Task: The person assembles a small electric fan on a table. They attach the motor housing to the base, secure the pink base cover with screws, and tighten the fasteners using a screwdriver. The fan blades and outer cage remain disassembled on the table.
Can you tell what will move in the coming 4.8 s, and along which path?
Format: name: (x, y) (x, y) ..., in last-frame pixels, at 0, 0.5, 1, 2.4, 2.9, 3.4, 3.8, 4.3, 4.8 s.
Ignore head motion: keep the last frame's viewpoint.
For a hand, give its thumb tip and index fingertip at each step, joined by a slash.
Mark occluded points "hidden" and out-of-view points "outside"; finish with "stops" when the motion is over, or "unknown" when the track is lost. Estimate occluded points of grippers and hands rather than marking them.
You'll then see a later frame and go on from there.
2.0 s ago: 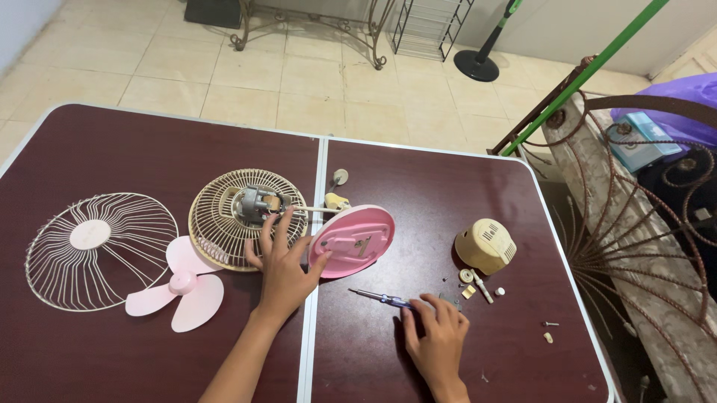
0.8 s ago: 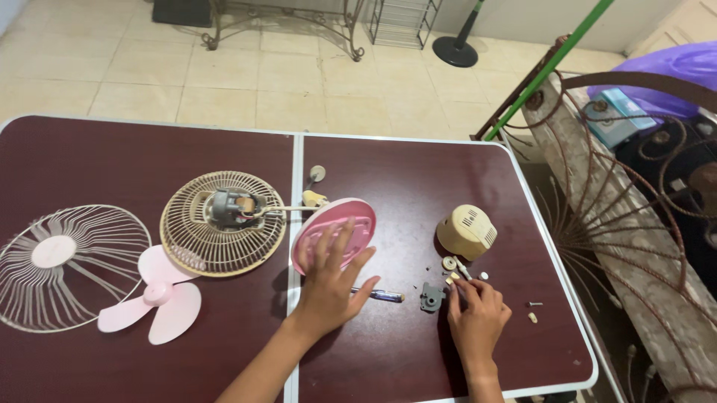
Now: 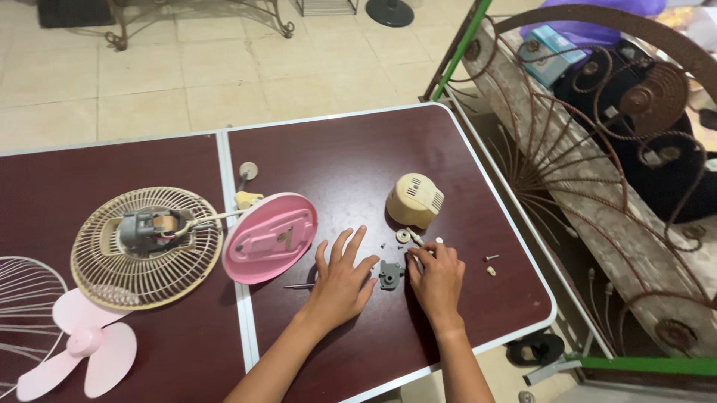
small dark screw: (398, 265) (398, 265) (398, 265) (398, 265) (406, 266) (425, 256) (396, 253) (335, 242) (304, 218)
left hand: (374, 283)/(377, 261) (380, 301)/(384, 288) (377, 306)/(366, 292) (379, 288)/(380, 281) (374, 286)/(373, 274) (360, 269)/(361, 251) (318, 218)/(304, 172) (283, 218)/(262, 189) (273, 220)/(258, 200)
right hand: (410, 259)/(411, 252) (403, 254)/(405, 250) (433, 249)/(434, 245) (424, 258)/(427, 252) (408, 267)/(409, 258) (426, 260)/(426, 255) (401, 260)/(400, 251) (339, 243)/(337, 237) (303, 225)/(302, 215)

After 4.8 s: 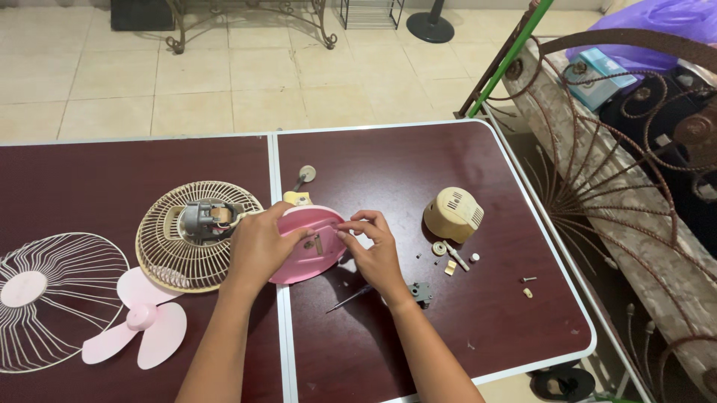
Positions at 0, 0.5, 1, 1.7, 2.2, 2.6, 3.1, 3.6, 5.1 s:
blue-handled screwdriver: (356, 294) (356, 294) (356, 294) (356, 294) (356, 294) (356, 294) (355, 294) (371, 239) (366, 239)
right hand: (339, 236)/(338, 227) (334, 228)/(333, 220) (331, 224)/(331, 211) (331, 229)/(331, 216) (329, 234)/(335, 210) (371, 282)/(364, 268) (373, 285)/(367, 280) (388, 254)/(388, 243) (379, 259)/(376, 246)

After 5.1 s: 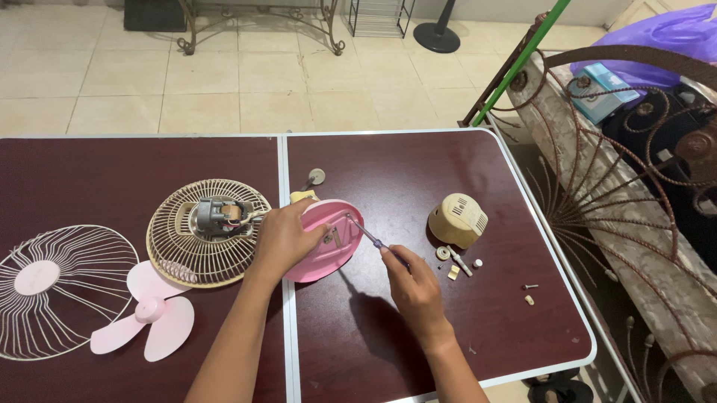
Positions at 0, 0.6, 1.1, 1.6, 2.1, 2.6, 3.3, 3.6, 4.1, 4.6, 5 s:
left hand: (327, 228)/(317, 203) (329, 234)/(316, 207) (330, 236)/(314, 214) (329, 235)/(315, 214) (327, 232)/(316, 206) (327, 228)/(323, 197) (328, 230)/(311, 166) (328, 229)/(310, 167) (325, 229)/(312, 170) (326, 231)/(314, 170) (326, 230)/(327, 189)
right hand: (387, 260)/(384, 247) (382, 259)/(382, 250) (389, 253)/(390, 242) (377, 254)/(384, 248) (379, 253)/(387, 240) (378, 243)/(388, 241) stops

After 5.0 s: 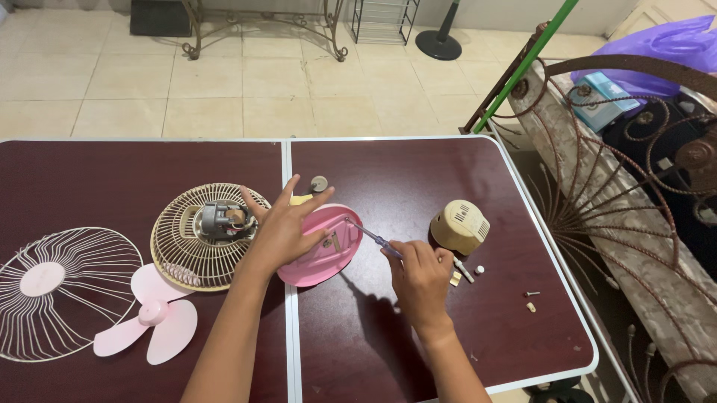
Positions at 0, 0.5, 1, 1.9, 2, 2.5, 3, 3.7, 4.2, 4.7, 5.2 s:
blue-handled screwdriver: (379, 240) (377, 235) (375, 237) (369, 240) (369, 240) (363, 239) (362, 242) (368, 241) (368, 247) (373, 247) (387, 259)
right hand: (382, 248)/(393, 244) (384, 247)/(393, 229) (382, 248)/(394, 245) (379, 248)/(391, 249) (380, 254)/(392, 239) (382, 246)/(393, 239) (378, 248)/(392, 247) (380, 246)/(391, 244) (380, 250)/(390, 245) (377, 249)/(388, 251) (389, 261)/(397, 258)

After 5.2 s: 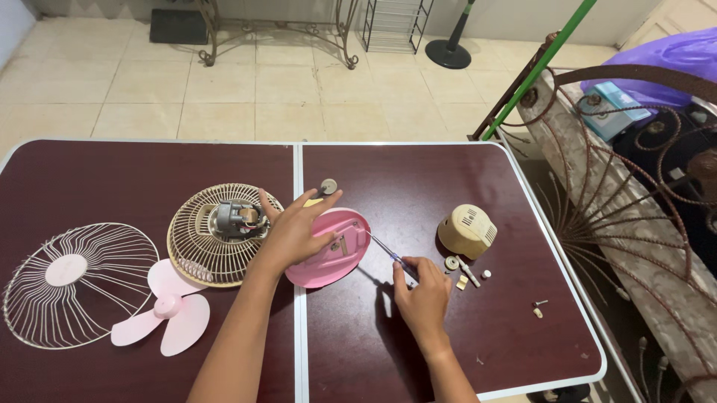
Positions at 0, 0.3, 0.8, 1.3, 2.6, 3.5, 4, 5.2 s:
blue-handled screwdriver: (394, 256) (393, 269) (388, 284) (393, 283) (374, 268) stops
right hand: (396, 265)/(404, 262) (393, 277)/(401, 272) (394, 293)/(403, 289) (394, 292)/(401, 288) (411, 281)/(415, 281) (363, 260)/(358, 252) stops

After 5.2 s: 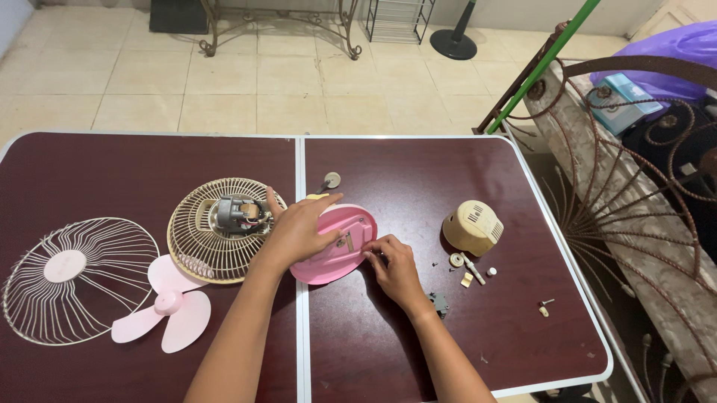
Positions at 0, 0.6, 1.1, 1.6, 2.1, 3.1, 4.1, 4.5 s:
blue-handled screwdriver: (380, 272) (380, 272) (380, 272) (380, 272) (381, 289) (391, 283) stops
left hand: (341, 235)/(340, 197) (342, 234)/(341, 195) (341, 235)/(339, 195) (341, 235)/(338, 195) (341, 234)/(337, 193) (342, 236)/(339, 197) (342, 234)/(343, 206) (341, 234)/(333, 225)
right hand: (365, 253)/(363, 248) (363, 252)/(365, 249) (366, 250)/(372, 248) (378, 255)/(386, 250) (394, 295)/(398, 289) (398, 287)/(399, 278) (392, 290)/(394, 276) (391, 292)/(397, 277)

